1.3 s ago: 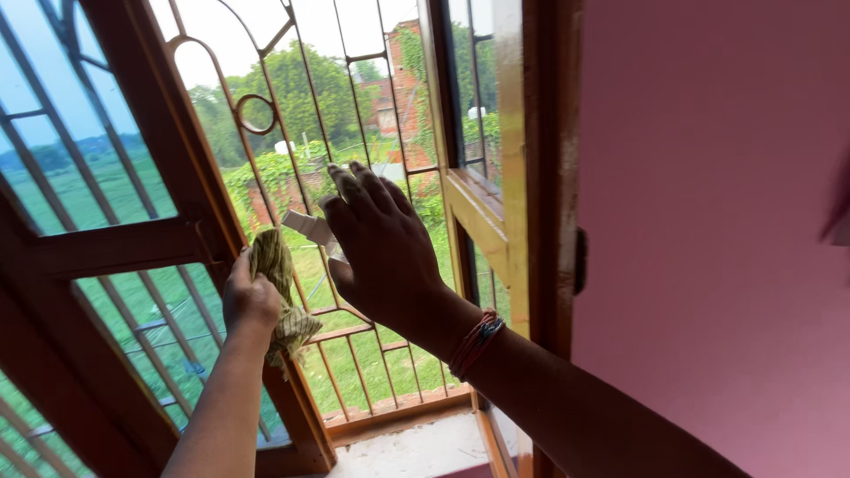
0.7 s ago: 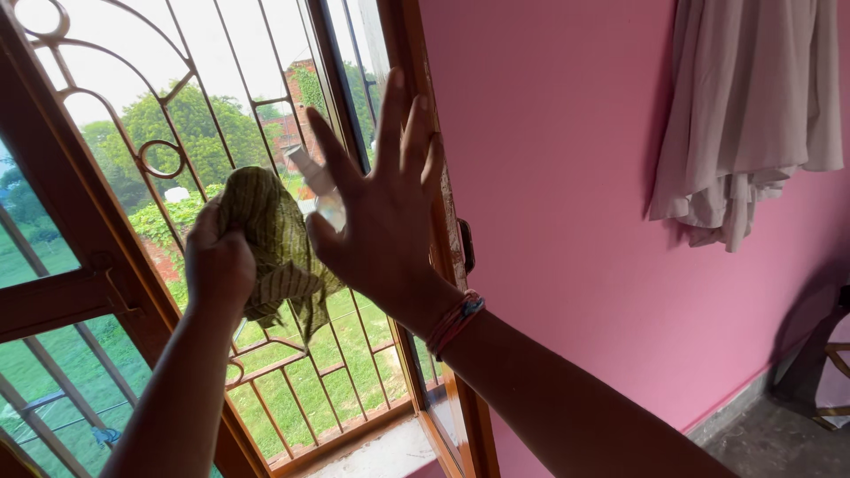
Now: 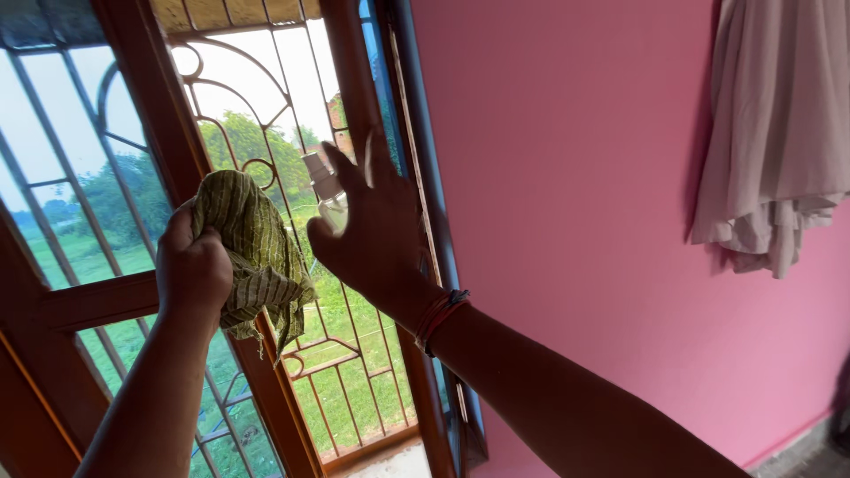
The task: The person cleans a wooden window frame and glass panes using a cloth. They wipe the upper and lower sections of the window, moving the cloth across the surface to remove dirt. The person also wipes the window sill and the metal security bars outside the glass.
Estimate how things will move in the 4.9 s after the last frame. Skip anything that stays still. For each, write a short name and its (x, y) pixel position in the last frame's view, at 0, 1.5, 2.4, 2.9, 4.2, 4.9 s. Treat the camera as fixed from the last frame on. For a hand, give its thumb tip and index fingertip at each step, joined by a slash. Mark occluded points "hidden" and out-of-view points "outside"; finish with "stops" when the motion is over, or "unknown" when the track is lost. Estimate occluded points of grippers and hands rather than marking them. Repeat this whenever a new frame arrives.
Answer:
green striped cloth: (252, 252) (211, 128) (176, 64) (173, 68) (171, 87) (174, 105)
small clear spray bottle: (328, 194) (286, 135) (287, 110) hidden (383, 23) (334, 65)
wooden glass-paned window shutter with top bolt: (396, 252) (345, 214) (313, 142) (309, 106) (314, 120) (307, 135)
left hand: (209, 231)/(215, 197) (229, 141)/(228, 115) (228, 57)/(208, 26) (227, 81)/(209, 36) (223, 83)/(201, 47) (222, 104)/(204, 68)
right hand: (321, 224)/(334, 146) (276, 153)/(284, 122) (278, 115)/(285, 78) outside (381, 27)/outside (339, 71)/(315, 34)

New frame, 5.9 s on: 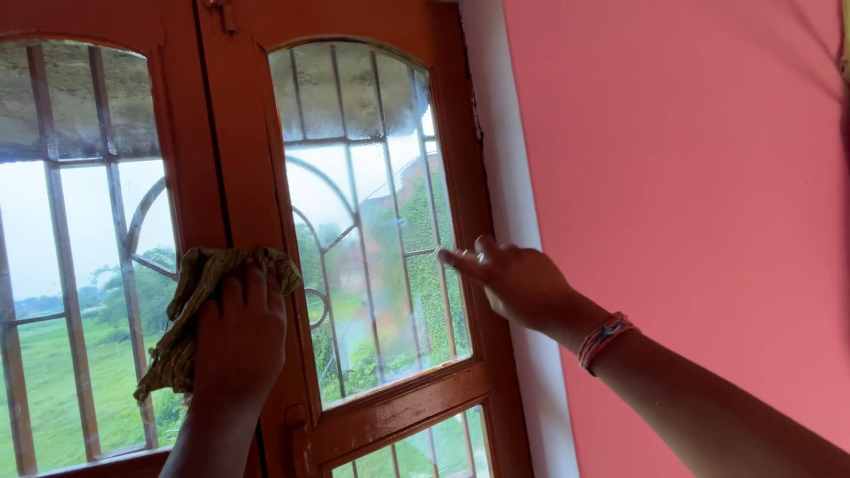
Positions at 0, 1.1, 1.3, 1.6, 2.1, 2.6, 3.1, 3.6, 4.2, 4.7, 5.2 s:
green striped cloth: (197, 305) (141, 392) (125, 408) outside outside outside outside outside outside outside outside
small clear spray bottle: hidden hidden hidden hidden (548, 281) (520, 231) outside outside outside outside outside
wooden glass-paned window shutter with top bolt: (392, 332) (408, 358) (413, 359) (414, 380) (405, 402) stops
left hand: (267, 309)/(263, 269) (246, 334)/(237, 315) (240, 342)/(230, 323) (230, 387)/(219, 366) (191, 477)/(174, 459) (172, 470)/(159, 445) outside outside outside outside outside
right hand: (495, 276)/(442, 250) (536, 253)/(502, 211) (526, 304)/(468, 266) (510, 349)/(474, 297) (528, 290)/(534, 218) (510, 228)/(523, 164) outside/(318, 418) outside outside outside outside

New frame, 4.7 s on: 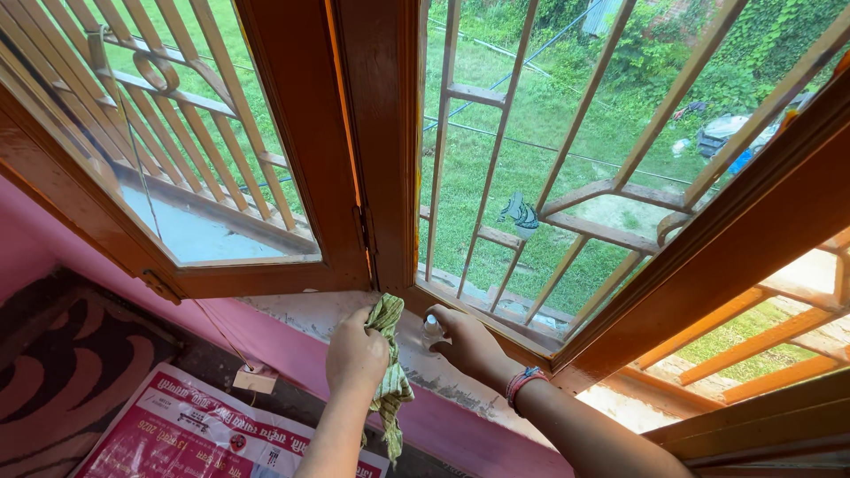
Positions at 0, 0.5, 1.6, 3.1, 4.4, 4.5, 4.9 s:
green striped cloth: (389, 369) (392, 383) (436, 226) hidden hidden hidden hidden
wooden glass-paned window shutter with top bolt: (764, 432) (764, 432) outside outside hidden hidden hidden
left hand: (370, 330)/(373, 309) (374, 348)/(379, 326) (409, 217)/(417, 173) unknown
right hand: (430, 350)/(430, 319) (434, 331)/(434, 295) outside unknown

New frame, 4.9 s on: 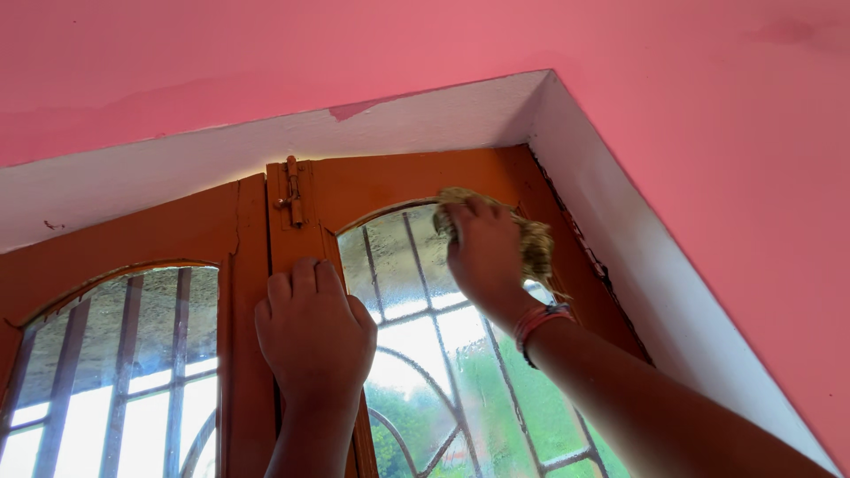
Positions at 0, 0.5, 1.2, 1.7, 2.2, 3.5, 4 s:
green striped cloth: (511, 232) (478, 228) (407, 227) (400, 228) (376, 256) (371, 250) (408, 226)
wooden glass-paned window shutter with top bolt: (471, 392) (469, 393) (463, 393) (463, 398) (461, 402) (454, 401) (451, 390)
left hand: (336, 298)/(321, 276) (344, 299)/(325, 274) (335, 302)/(324, 269) (328, 288)/(320, 260) (328, 284)/(319, 251) (324, 314)/(315, 263) (331, 317)/(314, 264)
right hand: (453, 242)/(450, 205) (423, 235)/(413, 209) (378, 248)/(378, 221) (390, 246)/(377, 221) (374, 280)/(354, 257) (380, 269)/(351, 244) (392, 235)/(383, 212)

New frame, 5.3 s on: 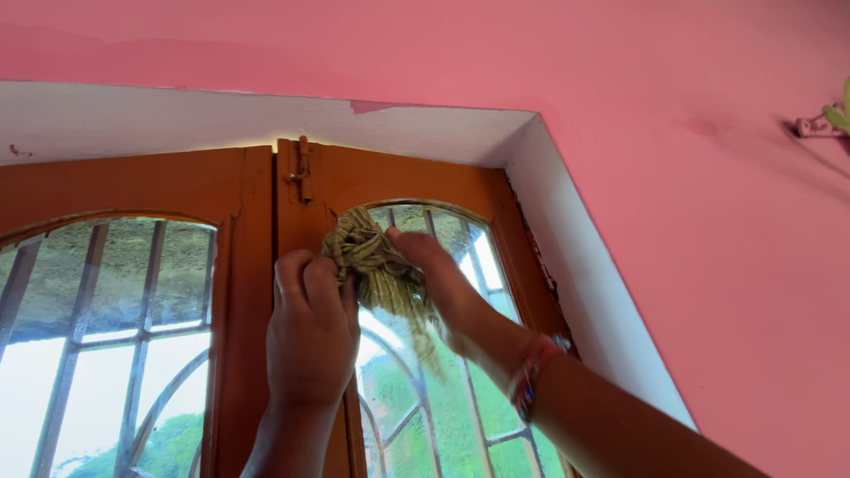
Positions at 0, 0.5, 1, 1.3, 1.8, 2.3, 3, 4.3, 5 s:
green striped cloth: (376, 266) (410, 170) (340, 232) (390, 212) (374, 234) (343, 220) (343, 210) (323, 218) (320, 242)
wooden glass-paned window shutter with top bolt: (449, 392) (428, 380) (429, 380) (424, 388) (425, 389) (422, 392) (421, 386) (421, 386) (424, 394)
left hand: (352, 286)/(330, 267) (291, 259)/(264, 223) (292, 274)/(269, 247) (309, 284)/(295, 232) (303, 288)/(293, 239) (302, 286)/(289, 236) (304, 285)/(290, 238) (298, 298)/(288, 243) (300, 290)/(291, 241)
right hand: (390, 232)/(370, 248) (415, 193)/(423, 151) (369, 267)/(350, 242) (405, 234)/(389, 212) (398, 266)/(379, 240) (365, 249)/(350, 223) (371, 235)/(349, 208) (349, 240)/(327, 215) (355, 270)/(326, 242)

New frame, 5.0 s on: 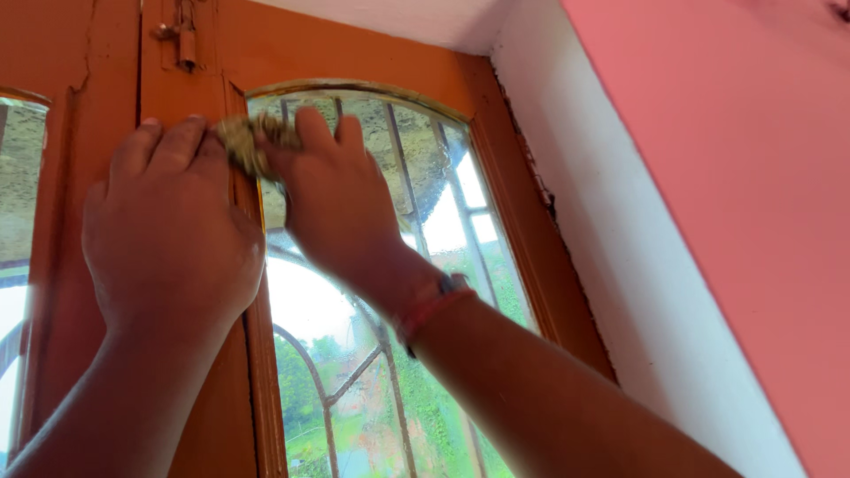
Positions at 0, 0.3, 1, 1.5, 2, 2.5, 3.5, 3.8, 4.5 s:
green striped cloth: (252, 141) (245, 106) (247, 112) (250, 164) (345, 105) (433, 122) (436, 156) (435, 173) (442, 192)
wooden glass-paned window shutter with top bolt: (398, 339) (409, 340) (404, 340) (389, 342) (405, 342) (402, 334) (389, 330) (385, 321) (398, 321)
left hand: (226, 206)/(207, 135) (235, 207)/(212, 135) (224, 207)/(216, 140) (215, 212)/(206, 157) (204, 194)/(204, 143) (233, 210)/(209, 133) (224, 219)/(202, 144) (226, 217)/(202, 146) (232, 212)/(205, 135)
right hand: (305, 182)/(262, 142) (297, 143)/(256, 101) (290, 147)/(258, 110) (280, 206)/(260, 169) (376, 139)/(355, 117) (459, 155)/(441, 141) (467, 183)/(437, 154) (459, 195)/(439, 179) (472, 217)/(447, 191)

